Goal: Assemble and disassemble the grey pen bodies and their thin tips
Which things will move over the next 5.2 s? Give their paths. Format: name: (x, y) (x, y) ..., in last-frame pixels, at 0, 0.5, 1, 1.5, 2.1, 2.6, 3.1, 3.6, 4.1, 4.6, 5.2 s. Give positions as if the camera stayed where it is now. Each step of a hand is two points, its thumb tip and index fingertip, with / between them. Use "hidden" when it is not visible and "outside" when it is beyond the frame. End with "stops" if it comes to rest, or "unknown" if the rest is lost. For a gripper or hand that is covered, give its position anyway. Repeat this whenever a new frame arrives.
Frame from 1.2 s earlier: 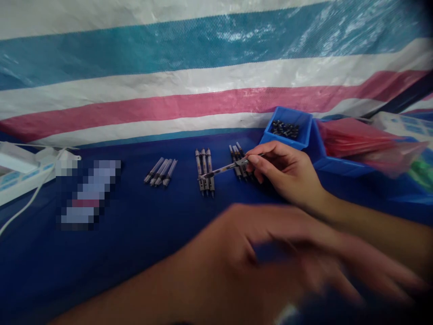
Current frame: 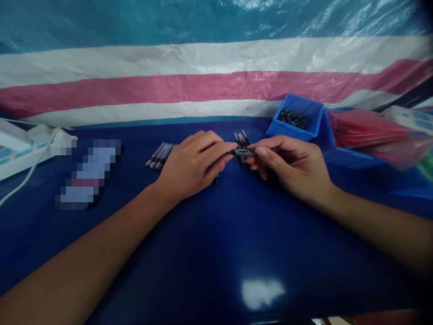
grey pen grip with ink refill: (244, 153) (240, 154) (242, 153) (248, 148) (248, 149) (249, 149) (251, 150) (252, 149) (256, 150) (256, 156) (262, 140)
clear pen barrel: (231, 153) (228, 154) (230, 152) (233, 148) (232, 150) (233, 150) (228, 153) (224, 153) (229, 153) (222, 154) (212, 134)
left hand: (230, 158)/(237, 150) (229, 160)/(231, 151) (230, 158)/(230, 150) (227, 154)/(231, 145) (229, 156)/(231, 147) (229, 156)/(233, 147) (232, 158)/(230, 148) (231, 158)/(229, 150) (231, 162)/(229, 154) (229, 157)/(231, 151) (220, 139)/(218, 140)
right hand: (254, 152)/(249, 151) (250, 158)/(249, 152) (252, 155)/(252, 152) (259, 142)/(257, 146) (257, 144)/(256, 146) (257, 144)/(255, 147) (259, 141)/(256, 149) (259, 141)/(255, 147) (252, 157)/(252, 148) (248, 162)/(244, 148) (258, 149)/(260, 143)

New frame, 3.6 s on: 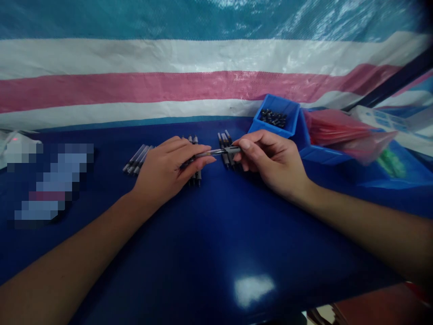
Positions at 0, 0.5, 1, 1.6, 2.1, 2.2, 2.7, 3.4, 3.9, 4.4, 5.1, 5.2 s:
grey pen grip with ink refill: (233, 149) (236, 150) (236, 156) (242, 140) (244, 135) (245, 136) (244, 143) (245, 144) (239, 145) (238, 148) (238, 150) (236, 153)
clear pen barrel: (205, 154) (210, 154) (203, 155) (191, 135) (165, 119) (167, 120) (179, 129) (174, 124) (178, 128) (170, 126) (167, 120) (166, 117)
left hand: (213, 159)/(210, 151) (213, 162)/(211, 155) (210, 158)/(211, 152) (199, 140)/(197, 141) (174, 123)/(164, 95) (175, 124)/(170, 98) (186, 134)/(189, 115) (176, 128)/(181, 104) (185, 132)/(187, 114) (178, 131)/(186, 106) (178, 128)/(180, 101) (173, 127)/(177, 99)
right hand: (238, 141)/(235, 147) (232, 158)/(232, 148) (230, 162)/(224, 148) (238, 149)/(240, 142) (243, 148)/(257, 98) (243, 148)/(254, 105) (240, 147)/(252, 111) (233, 155)/(251, 109) (234, 153)/(245, 112) (233, 157)/(245, 119) (234, 158)/(245, 120) (233, 160)/(241, 125)

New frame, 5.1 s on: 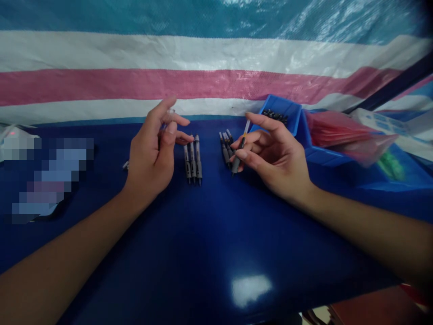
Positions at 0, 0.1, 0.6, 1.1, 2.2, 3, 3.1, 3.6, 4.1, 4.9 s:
grey pen grip with ink refill: (240, 149) (239, 152) (239, 155) (240, 156) (235, 163) (217, 164) (219, 164) (218, 165) (220, 166) (226, 164)
left hand: (180, 125)/(183, 98) (175, 124)/(180, 95) (180, 122)/(184, 103) (188, 127)/(189, 109) (186, 127)/(186, 114) (171, 140)/(193, 127) (170, 145)/(194, 132) (191, 150)/(205, 146) (192, 152)/(206, 148) (204, 156)/(219, 148)
right hand: (236, 157)/(248, 118) (236, 159)/(244, 123) (235, 162)/(246, 126) (233, 163)/(243, 125) (233, 164)/(225, 150) (223, 182)/(222, 172) (230, 171)/(226, 166) (226, 178)/(230, 167) (227, 180)/(227, 171) (228, 177)/(218, 162)

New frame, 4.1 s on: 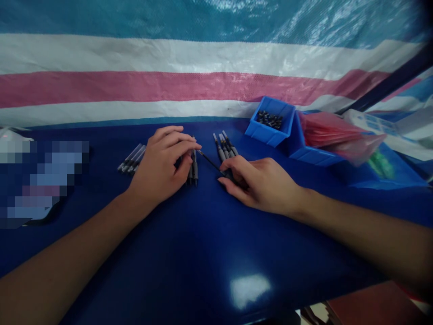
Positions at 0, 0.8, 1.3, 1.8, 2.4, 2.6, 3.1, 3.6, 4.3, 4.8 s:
grey pen grip with ink refill: (216, 167) (221, 165) (219, 164) (215, 166) (216, 162) (214, 153) (214, 148) stops
grey pen grip with ink refill: (196, 172) (196, 172) (196, 172) (196, 172) (196, 172) (196, 172) (196, 172) (195, 170) (210, 169) (214, 170)
clear pen barrel: (194, 154) (194, 154) (194, 154) (194, 154) (194, 154) (194, 154) (194, 154) (194, 151) (205, 149) (204, 155)
left hand: (187, 153)/(202, 150) (199, 157)/(214, 149) (204, 165)/(217, 149) (201, 164)/(216, 151) (201, 161)/(212, 152) (201, 160)/(212, 152) (186, 147)/(201, 142) (189, 152)/(200, 150) (193, 154)/(201, 152) (196, 155)/(204, 147)
right hand: (223, 181)/(222, 171) (224, 178)/(213, 162) (218, 185)/(219, 180) (218, 188)/(215, 178) (216, 194)/(211, 173) (217, 184)/(212, 168) (219, 177)/(213, 162) (217, 206)/(192, 181) (217, 195)/(207, 180) (217, 190)/(210, 179)

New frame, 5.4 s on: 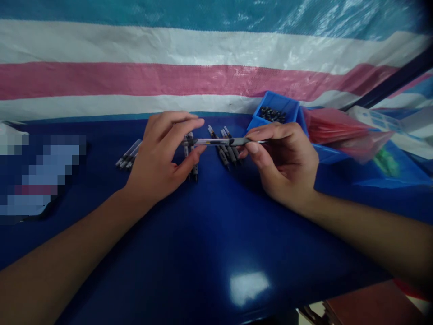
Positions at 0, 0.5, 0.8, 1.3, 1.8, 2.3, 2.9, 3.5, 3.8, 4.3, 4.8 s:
grey pen grip with ink refill: (238, 142) (231, 159) (225, 161) (227, 151) (229, 148) (233, 147) (235, 150) (233, 151) (234, 139) (240, 144) (238, 148)
clear pen barrel: (211, 142) (212, 146) (212, 148) (213, 152) (214, 149) (214, 149) (214, 151) (203, 144) (186, 136) (183, 126) (183, 125)
left hand: (201, 146)/(208, 129) (206, 164)/(223, 156) (215, 166)/(222, 158) (210, 156)/(214, 149) (210, 154)/(214, 147) (210, 156)/(218, 148) (209, 156)/(218, 148) (205, 146)/(211, 141) (194, 135)/(202, 123) (192, 130)/(192, 111) (194, 132)/(192, 111)
right hand: (247, 147)/(251, 142) (236, 149)/(245, 170) (228, 165)/(235, 166) (236, 149)/(239, 151) (238, 143)/(233, 143) (230, 155)/(234, 139) (232, 154)/(229, 148) (230, 155)/(226, 152) (236, 148)/(234, 138) (234, 157)/(241, 109) (232, 155)/(240, 118)

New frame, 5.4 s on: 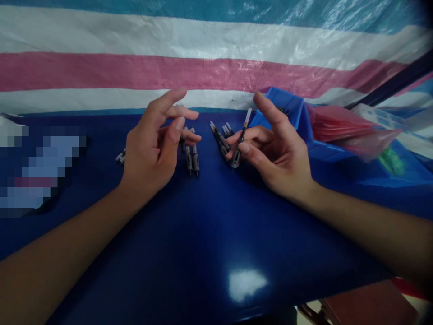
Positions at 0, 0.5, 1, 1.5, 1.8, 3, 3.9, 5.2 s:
grey pen grip with ink refill: (242, 141) (239, 154) (234, 156) (238, 152) (237, 146) (248, 141) (247, 137) (239, 135)
clear pen barrel: (180, 114) (190, 125) (180, 111) (182, 112) (177, 108) (189, 120) (188, 117) (172, 151)
left hand: (190, 124)/(195, 91) (207, 139)/(184, 88) (192, 127)/(192, 79) (192, 128)/(189, 82) (184, 123)/(185, 78) (201, 132)/(182, 89) (205, 137)/(186, 88) (182, 126)/(181, 127)
right hand: (238, 151)/(249, 97) (233, 161)/(244, 121) (234, 162)/(235, 126) (237, 153)/(241, 118) (238, 147)/(240, 108) (229, 166)/(252, 112) (234, 161)/(251, 108) (230, 165)/(231, 126)

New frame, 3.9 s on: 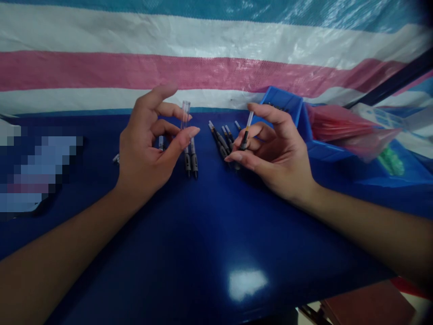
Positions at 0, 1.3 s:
grey pen grip with ink refill: (246, 137) (237, 135)
clear pen barrel: (185, 117) (170, 152)
left hand: (203, 137)/(182, 87) (180, 127)/(179, 127)
right hand: (232, 161)/(249, 107) (228, 166)/(229, 127)

